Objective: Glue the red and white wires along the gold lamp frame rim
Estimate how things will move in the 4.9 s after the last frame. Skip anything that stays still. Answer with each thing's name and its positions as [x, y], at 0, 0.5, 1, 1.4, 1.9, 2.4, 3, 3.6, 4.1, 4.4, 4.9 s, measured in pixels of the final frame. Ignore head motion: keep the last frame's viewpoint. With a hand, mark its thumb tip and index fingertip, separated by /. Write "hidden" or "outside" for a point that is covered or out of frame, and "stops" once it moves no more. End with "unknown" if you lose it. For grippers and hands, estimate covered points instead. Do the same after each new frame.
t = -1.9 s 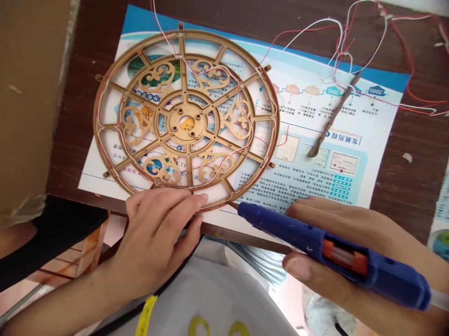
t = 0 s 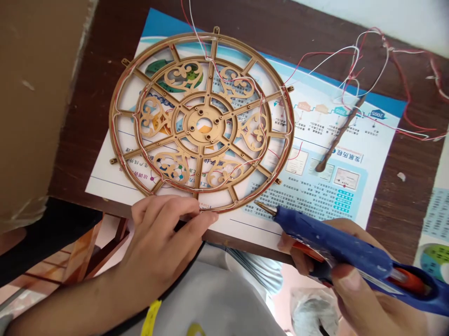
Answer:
blue hot glue gun: [354, 257] [385, 226] [373, 217] stops
left hand: [192, 219]/[213, 217] [182, 215]/[209, 214] [191, 217]/[212, 216] [194, 218]/[212, 215] stops
right hand: [327, 260]/[297, 241] [379, 247]/[363, 226] [299, 268]/[307, 264] [237, 226]/[218, 217] [234, 226]/[214, 218] [232, 223]/[214, 216] [234, 223]/[219, 216] [229, 221]/[213, 217] [241, 221]/[227, 216] stops

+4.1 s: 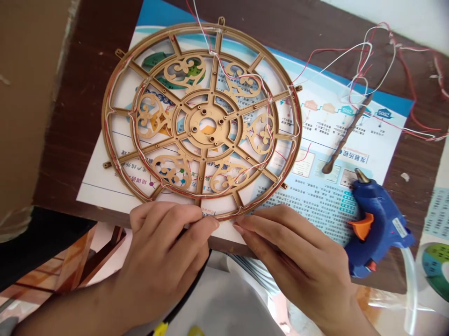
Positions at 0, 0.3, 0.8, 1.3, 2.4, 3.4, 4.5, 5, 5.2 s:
right hand: [247, 227]/[234, 223] [245, 226]/[233, 224] [248, 226]/[234, 223] [249, 226]/[235, 221] [247, 229]/[231, 222] [232, 229]/[222, 223] [246, 245]/[229, 244] [228, 237]/[207, 226] [227, 238]/[207, 227]

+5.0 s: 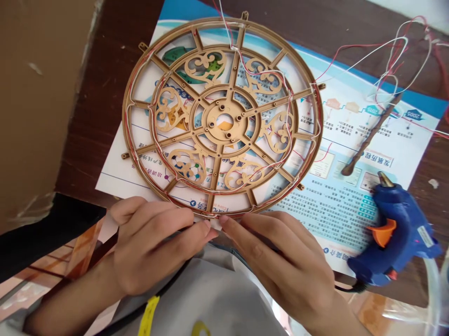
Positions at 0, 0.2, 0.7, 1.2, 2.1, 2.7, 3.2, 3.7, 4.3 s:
left hand: [198, 218]/[207, 226] [199, 219]/[206, 227] [179, 214]/[180, 215] [176, 232]/[172, 219] [230, 246]/[244, 254] [256, 211]/[254, 213] [248, 209]/[254, 215] [300, 271]/[312, 274] [284, 305]/[314, 329]
right hand: [241, 234]/[220, 222] [241, 235]/[220, 224] [299, 283]/[304, 305] outside [304, 228]/[294, 207] [290, 220]/[276, 208] [284, 226]/[268, 211] [388, 330]/[338, 302] outside/[307, 323]

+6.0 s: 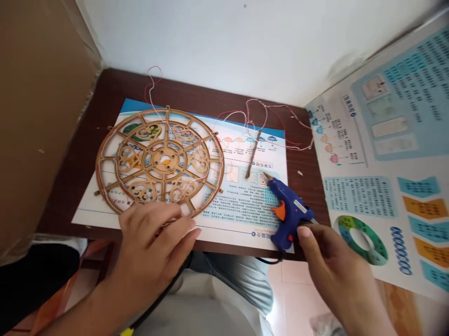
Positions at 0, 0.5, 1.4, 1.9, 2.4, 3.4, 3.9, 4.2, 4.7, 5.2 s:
blue hot glue gun: [312, 217] [342, 234] [276, 215] [279, 217] [281, 220] [274, 224] [279, 218] [275, 220] [275, 222] [271, 222]
left hand: [184, 222]/[189, 223] [193, 212]/[210, 206] [189, 211]/[204, 205] [186, 217]/[204, 210] [184, 218]/[208, 207] [187, 215]/[202, 209] [191, 215]/[209, 207] [192, 212]/[210, 204] stops

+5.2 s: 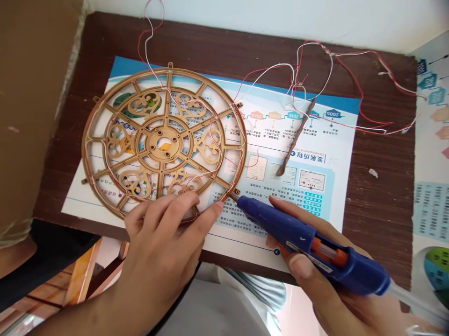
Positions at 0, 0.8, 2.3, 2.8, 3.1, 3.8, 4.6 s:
blue hot glue gun: [310, 245] [302, 245] [291, 250] [282, 258] [288, 254] [286, 262] [286, 258]
left hand: [197, 218]/[218, 206] [202, 218]/[219, 204] [199, 225]/[209, 212] [196, 224]/[204, 217] stops
right hand: [278, 248]/[269, 201] [261, 252]/[261, 199] [261, 263]/[271, 199] [250, 276]/[258, 209] [256, 269]/[265, 203] [250, 276]/[261, 214] [250, 273]/[260, 210]

